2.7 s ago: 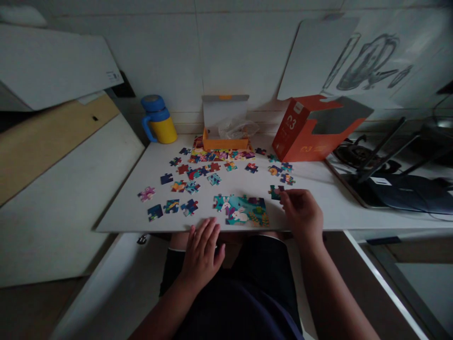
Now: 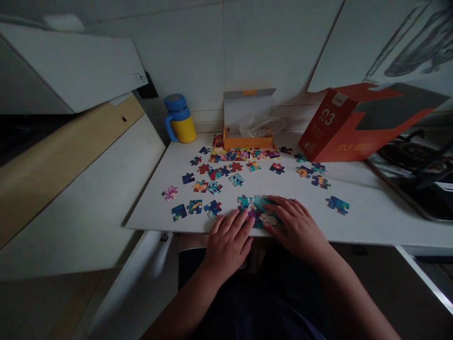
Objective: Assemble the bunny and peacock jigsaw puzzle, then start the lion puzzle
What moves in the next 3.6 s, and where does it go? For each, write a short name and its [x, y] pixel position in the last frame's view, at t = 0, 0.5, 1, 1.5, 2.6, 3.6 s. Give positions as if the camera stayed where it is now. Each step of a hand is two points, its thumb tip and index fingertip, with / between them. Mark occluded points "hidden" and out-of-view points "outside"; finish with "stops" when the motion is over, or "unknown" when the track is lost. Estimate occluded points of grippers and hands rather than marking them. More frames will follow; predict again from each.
right hand: [267, 224]/[264, 208] [304, 193]/[301, 197] [294, 197]/[295, 202] stops

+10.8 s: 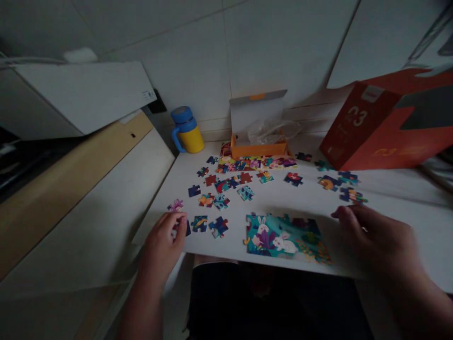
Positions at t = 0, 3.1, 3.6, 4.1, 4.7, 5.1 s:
pink puzzle piece: [176, 205] hidden hidden [176, 202] [276, 197] [288, 206]
dark purple puzzle piece: [287, 161] [307, 197] [303, 200] [301, 203] [299, 202] [300, 206]
right hand: [339, 216]/[337, 222] [310, 206]/[303, 204] [306, 212]/[300, 205] [306, 217]/[300, 203] [305, 216]/[298, 202] [306, 217]/[297, 201]

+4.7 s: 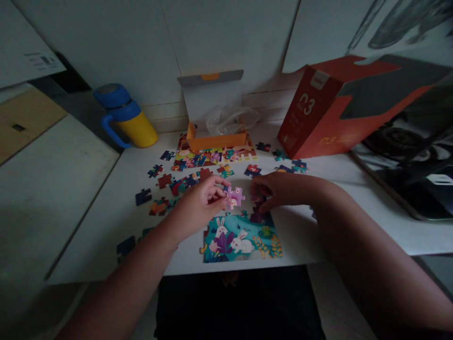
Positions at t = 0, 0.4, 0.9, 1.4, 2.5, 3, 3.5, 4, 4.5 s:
pink puzzle piece: [234, 197] [247, 204] [248, 203] [243, 193] stops
pink and purple patterned puzzle piece: [214, 158] [214, 158] [214, 158] [214, 158] [214, 158] [216, 157] [218, 157] [214, 155] [248, 171]
left hand: [229, 202]/[230, 190] [241, 204]/[243, 199] [242, 203]/[242, 197] [236, 196]/[238, 188] [235, 199]/[238, 190] [234, 198]/[236, 191] [216, 157]/[218, 155] [211, 161]/[216, 151] [247, 175]/[249, 159]
right hand: [263, 213]/[258, 198] [264, 213]/[257, 196] [263, 213]/[256, 196] [259, 208]/[259, 197] [275, 158]/[276, 161] [266, 163]/[270, 167] [264, 163]/[267, 167] [262, 164]/[264, 168] [248, 178]/[256, 177]

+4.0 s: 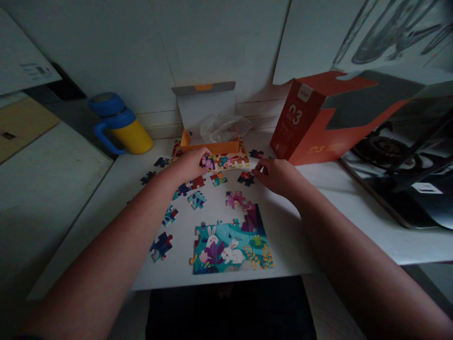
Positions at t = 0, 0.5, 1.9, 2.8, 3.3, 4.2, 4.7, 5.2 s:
pink and purple patterned puzzle piece: [207, 162] [239, 179] [240, 191] [241, 193] [242, 196] stops
left hand: [204, 168]/[210, 158] [238, 183]/[240, 167] [234, 208]/[239, 188] [235, 207]/[239, 194] [237, 208]/[240, 199] [235, 207]/[240, 198] [238, 207]/[240, 203] [240, 206]/[238, 201]
right hand: [254, 171]/[257, 175] [239, 186]/[248, 185] [248, 197]/[249, 191] [251, 198]/[247, 190] [253, 200]/[247, 192] [249, 200]/[246, 191] [255, 200]/[251, 192] [248, 192]/[247, 192]

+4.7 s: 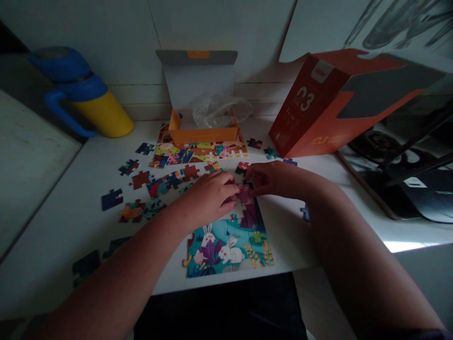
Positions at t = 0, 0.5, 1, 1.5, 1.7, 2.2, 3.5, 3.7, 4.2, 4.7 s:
orange and teal puzzle piece: [212, 167] [212, 167] [212, 167] [216, 171] stops
left hand: [235, 201]/[238, 197] [237, 200]/[236, 195] [216, 171]/[217, 160] [212, 166]/[221, 156] [212, 166]/[220, 163] [215, 170]/[212, 160] [211, 176]/[212, 166] [217, 176]/[217, 166] stops
right hand: [254, 194]/[249, 185] [247, 184]/[245, 185] [229, 174]/[224, 156] [230, 175]/[224, 159] [231, 176]/[223, 161] [230, 180]/[224, 175] [233, 179]/[226, 173] [232, 179]/[223, 171] [231, 174]/[237, 173] [232, 177]/[235, 174]

